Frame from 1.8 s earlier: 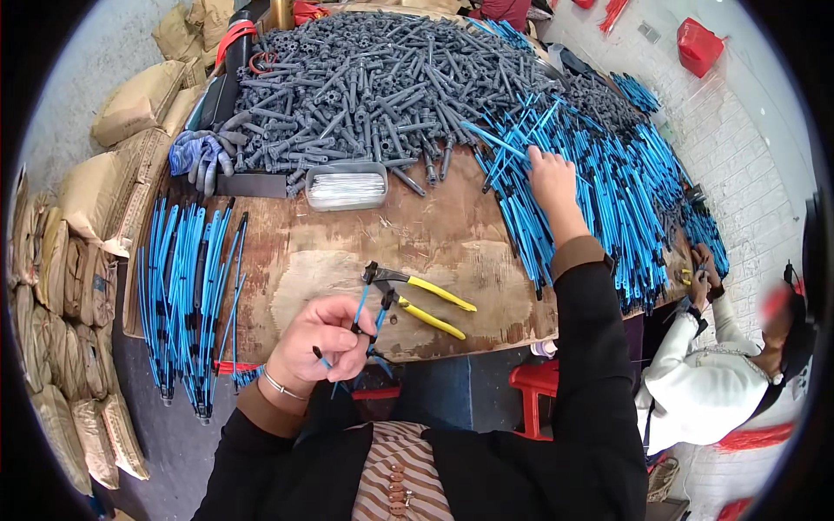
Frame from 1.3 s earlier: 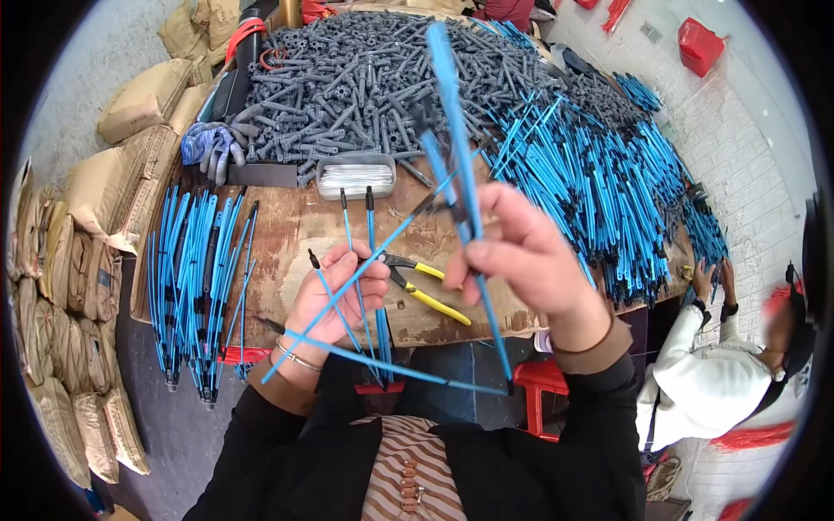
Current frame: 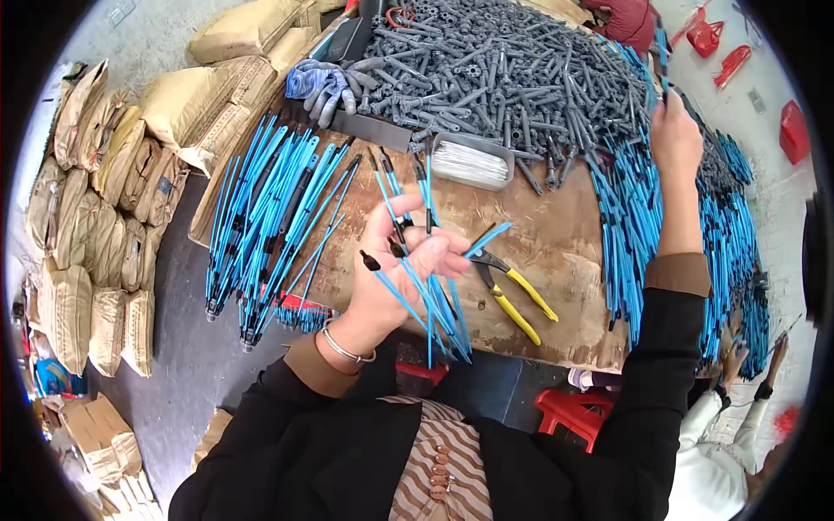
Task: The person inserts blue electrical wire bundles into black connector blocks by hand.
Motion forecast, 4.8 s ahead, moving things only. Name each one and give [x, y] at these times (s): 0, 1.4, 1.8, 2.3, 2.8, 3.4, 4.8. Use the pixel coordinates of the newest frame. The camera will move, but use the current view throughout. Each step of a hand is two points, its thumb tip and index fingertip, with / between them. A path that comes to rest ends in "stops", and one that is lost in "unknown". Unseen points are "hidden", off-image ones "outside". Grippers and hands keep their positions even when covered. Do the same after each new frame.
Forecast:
bundle of blue ribs with black tips: [417, 260] [474, 305] [479, 328] [459, 311] [446, 277] [469, 276] [471, 358]
left hand: [440, 242]/[416, 188] [486, 288]/[488, 284] [467, 342]/[482, 327] [453, 332]/[460, 321] [443, 269]/[450, 261] [469, 281]/[475, 254] [482, 391]/[497, 364]
right hand: [658, 102]/[665, 100] [512, 348]/[520, 333] [661, 208]/[662, 206] [645, 168]/[652, 176] [625, 298]/[596, 294] [502, 331]/[515, 330] [481, 390]/[494, 379]

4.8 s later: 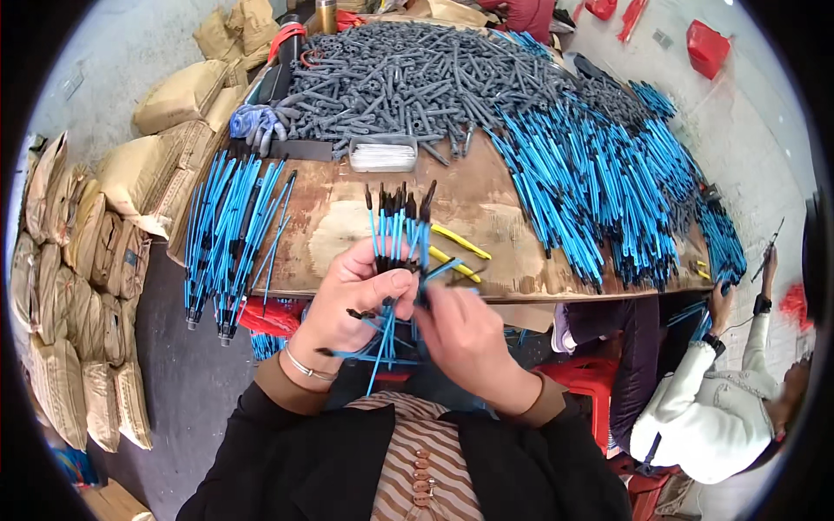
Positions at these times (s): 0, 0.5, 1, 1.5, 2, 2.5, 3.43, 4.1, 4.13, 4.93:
bundle of blue ribs with black tips: [395, 267] [393, 265] [379, 273] [371, 264] [380, 258] [382, 256] [373, 262] [378, 275] [378, 278] [377, 285]
left hand: [401, 276]/[410, 256] [403, 278]/[406, 263] [390, 283]/[394, 275] [378, 257]/[382, 245] [373, 237]/[384, 229] [390, 267]/[393, 253] [380, 254]/[390, 246] [375, 272]/[383, 255] [380, 278]/[387, 260] [376, 291]/[383, 275]
right hand: [423, 311]/[427, 291] [538, 168]/[544, 163] [546, 141]/[550, 144] [568, 99]/[555, 100] [446, 277]/[445, 272] [545, 135]/[546, 136] [538, 98]/[533, 90] [433, 289]/[417, 271] [432, 290]/[417, 270] [427, 315]/[418, 296]

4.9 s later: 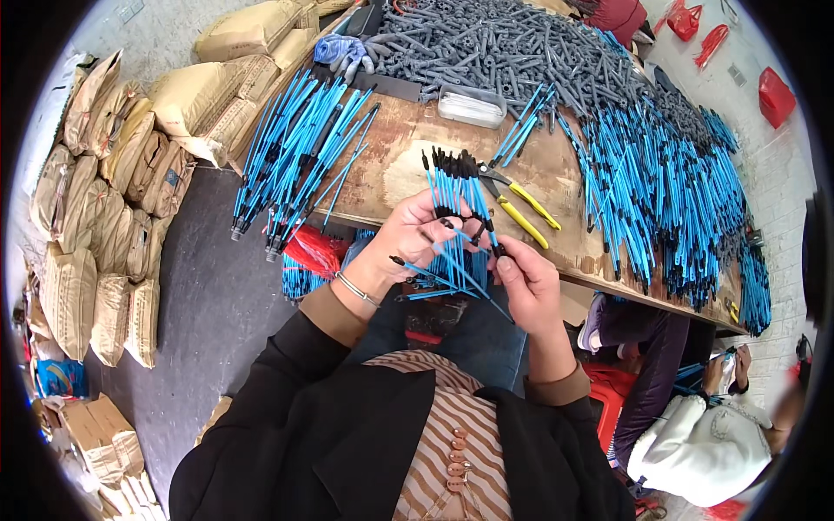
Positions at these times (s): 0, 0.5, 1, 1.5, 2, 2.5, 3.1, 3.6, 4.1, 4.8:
bundle of blue ribs with black tips: [456, 221] [458, 220] [444, 274] [443, 230] [435, 236] [435, 231] stops
yellow-handled pliers: [515, 198] [515, 198] [515, 198] [515, 198] [532, 182] [538, 185] [545, 188] stops
thin metal wire: hidden hidden hidden hidden hidden hidden [479, 196] [477, 183] [476, 183] [469, 177]
loose blue folding rib with black joints: [524, 125] [524, 125] [530, 125] [591, 181] hidden hidden hidden hidden hidden hidden
left hand: [458, 226]/[466, 212] [463, 228]/[471, 205] [454, 283]/[465, 273] [453, 236]/[461, 224] [446, 242]/[453, 229] [447, 229]/[452, 221] stops
right hand: [498, 264]/[492, 243] [499, 251]/[502, 235] [521, 131]/[540, 125] [589, 194]/[598, 167] [532, 172]/[535, 161] [475, 99]/[475, 104] [488, 195]/[488, 189] [492, 190]/[489, 179] [495, 191]/[489, 179] [491, 188]/[481, 172]

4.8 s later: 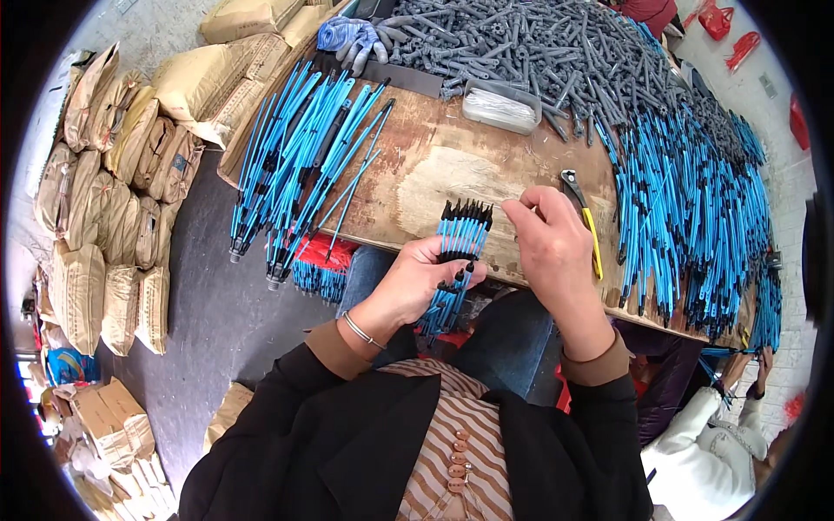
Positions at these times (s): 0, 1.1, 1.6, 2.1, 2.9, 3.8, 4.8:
bundle of blue ribs with black tips: [457, 258] [456, 257] [457, 258] [459, 263] [458, 277] [459, 279] [464, 288]
thin metal wire: [499, 207] [489, 203] [490, 205] [486, 213] [484, 265] [471, 250] [491, 263]
left hand: [467, 261]/[475, 247] [464, 256]/[476, 249] [466, 258]/[478, 253] [465, 263]/[480, 259] [469, 290]/[480, 279] [467, 289]/[480, 277] [476, 300]/[487, 284]
right hand: [523, 221]/[514, 204] [507, 210]/[501, 198] [508, 212]/[501, 200] [503, 218]/[496, 207] [517, 99]/[516, 93] [444, 361]/[449, 360] [543, 298]/[543, 284]

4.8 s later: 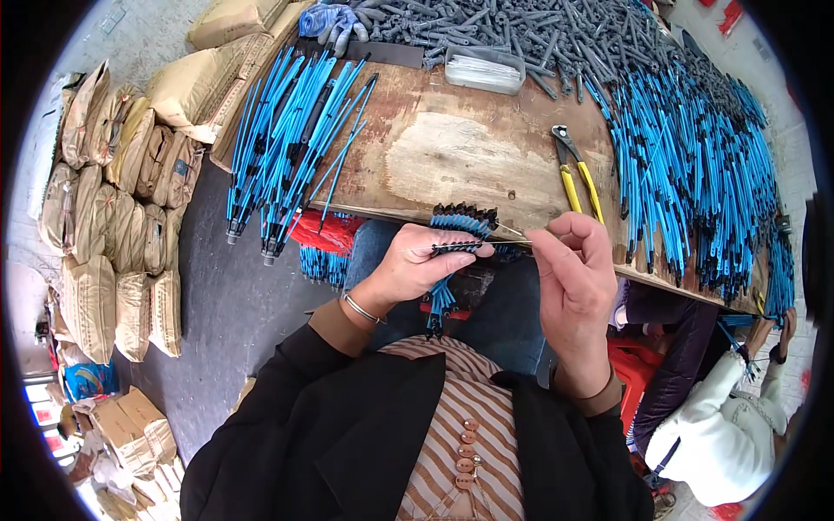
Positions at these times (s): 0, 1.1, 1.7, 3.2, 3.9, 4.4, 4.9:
thin metal wire: [482, 219] [484, 218] [481, 217] [473, 214] [460, 216] [459, 216] [465, 211]
thin metal wire: [498, 242] [478, 238] [464, 238] [452, 235] [444, 241] [449, 243] [452, 237]
right hand: [537, 248]/[535, 231] [553, 244]/[542, 224] [534, 236]/[528, 219] [513, 222]/[504, 197] [500, 231]/[476, 197] [483, 232]/[470, 197] [525, 218]/[520, 201]

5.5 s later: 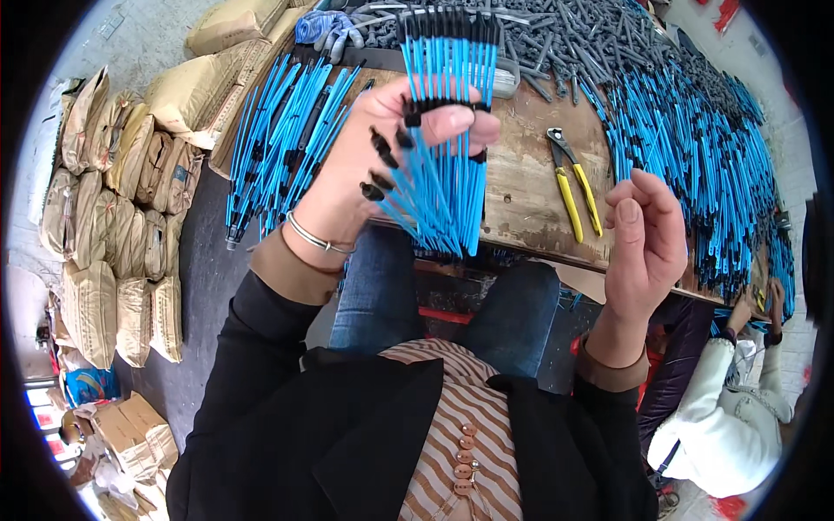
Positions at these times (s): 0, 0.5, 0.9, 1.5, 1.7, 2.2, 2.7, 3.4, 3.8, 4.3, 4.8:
bundle of blue ribs with black tips: [446, 124] [430, 288] [441, 281] [451, 283] [455, 281] [455, 284] [449, 279] [453, 278] [453, 275] stops
thin metal wire: [443, 16] [433, 347] [449, 328] [461, 327] [463, 324] [462, 330] [456, 326] [462, 323] [464, 315] stops
thin metal wire: [432, 314] [414, 387] [426, 376] [441, 373] [441, 374] [442, 377] [437, 370] [442, 366] [444, 358] [446, 354] [449, 352]
thin metal wire: hidden hidden hidden [507, 135] [526, 221] [522, 221] [506, 199] [502, 199] [494, 192] [500, 192] [510, 201]
left hand: [467, 129]/[475, 113] [433, 321]/[456, 307] [427, 317]/[443, 306] [442, 319]/[462, 305] [451, 312]/[471, 298] [452, 316]/[473, 302] [440, 318]/[462, 300] [443, 318]/[462, 305] [448, 313]/[465, 302] [450, 308]/[464, 302] [454, 310]/[469, 300]
right hand: [620, 204]/[627, 169] [545, 99]/[545, 92] [486, 69]/[489, 69] [523, 139]/[516, 128] [548, 239]/[541, 224] [541, 240]/[533, 227] [526, 214]/[515, 205] [526, 211]/[515, 201] [514, 201]/[506, 192] [512, 199]/[504, 187] [527, 208]/[509, 200]

